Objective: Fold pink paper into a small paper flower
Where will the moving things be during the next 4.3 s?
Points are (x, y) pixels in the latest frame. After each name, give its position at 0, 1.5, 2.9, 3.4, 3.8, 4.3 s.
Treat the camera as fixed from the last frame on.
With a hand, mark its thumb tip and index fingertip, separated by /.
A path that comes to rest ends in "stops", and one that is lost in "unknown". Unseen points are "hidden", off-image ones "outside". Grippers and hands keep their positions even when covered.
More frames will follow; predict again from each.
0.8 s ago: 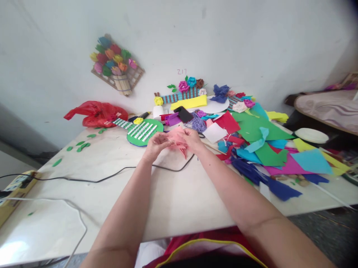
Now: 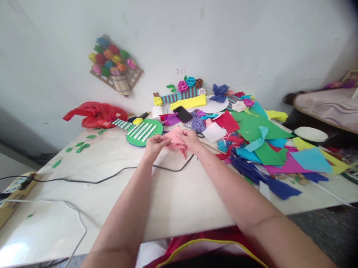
right hand: (176, 133)/(181, 138) (175, 135)/(179, 139) (175, 133)/(178, 138) (174, 135)/(177, 140) (173, 136)/(176, 140) (173, 139)/(176, 143)

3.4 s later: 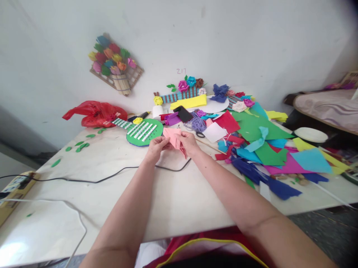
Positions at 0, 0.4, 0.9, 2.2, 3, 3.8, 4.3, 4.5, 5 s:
left hand: (170, 138)/(168, 142) (169, 138)/(169, 141) (167, 135)/(166, 140) (167, 136)/(165, 144) (167, 137)/(165, 145) (171, 141)/(169, 135) (170, 140)/(169, 138) (169, 140)/(168, 137) (166, 144)/(167, 141)
right hand: (174, 135)/(178, 139) (174, 136)/(176, 140) (173, 139)/(176, 142) (170, 143)/(177, 144) (169, 144)/(174, 146) (171, 138)/(175, 142) (172, 138)/(174, 141) (175, 137)/(172, 133) (178, 145)/(168, 129)

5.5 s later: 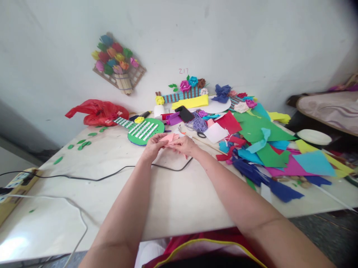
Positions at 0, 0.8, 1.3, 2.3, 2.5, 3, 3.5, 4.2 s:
right hand: (170, 146)/(166, 146) (182, 138)/(174, 132) (175, 142)/(176, 141) (174, 141)/(176, 140) (174, 141)/(175, 139) (173, 141)/(171, 140) (175, 140)/(173, 138) (177, 133)/(174, 138)

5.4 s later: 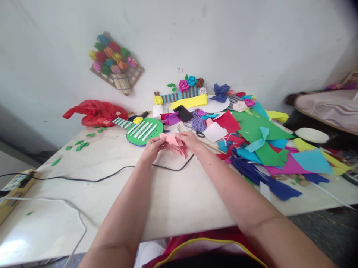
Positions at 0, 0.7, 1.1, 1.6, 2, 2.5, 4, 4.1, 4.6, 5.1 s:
left hand: (166, 138)/(168, 141) (166, 139)/(163, 133) (166, 138)/(164, 136) (164, 136)/(162, 132) (163, 135)/(162, 133) (167, 137)/(168, 139) (164, 134)/(165, 136) stops
right hand: (174, 134)/(178, 140) (174, 139)/(177, 140) (174, 140)/(178, 141) (174, 140)/(178, 141) (173, 141)/(177, 142) (173, 135)/(175, 139) (171, 141)/(173, 143) stops

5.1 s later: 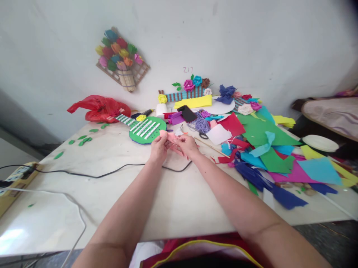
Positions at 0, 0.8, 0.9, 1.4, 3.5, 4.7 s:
left hand: (168, 133)/(168, 136) (174, 137)/(173, 138) (175, 138)/(174, 139) (177, 139)/(175, 140) (172, 136)/(170, 144) (167, 133)/(166, 141)

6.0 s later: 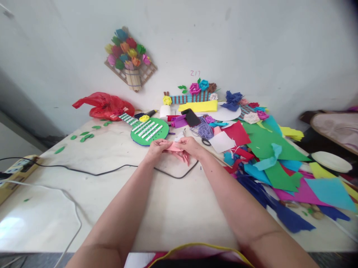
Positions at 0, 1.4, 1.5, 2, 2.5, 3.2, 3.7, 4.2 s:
left hand: (172, 143)/(170, 145) (172, 144)/(174, 140) (172, 144)/(174, 140) (172, 144)/(174, 141) (172, 144)/(174, 142) (173, 144)/(174, 138) (175, 145)/(174, 141) (169, 138)/(170, 141)
right hand: (174, 145)/(177, 148) (181, 142)/(179, 139) (181, 142)/(179, 138) (183, 143)/(181, 140) (183, 144)/(181, 141) (181, 139)/(181, 142) (178, 143)/(179, 142) (179, 140)/(179, 139)

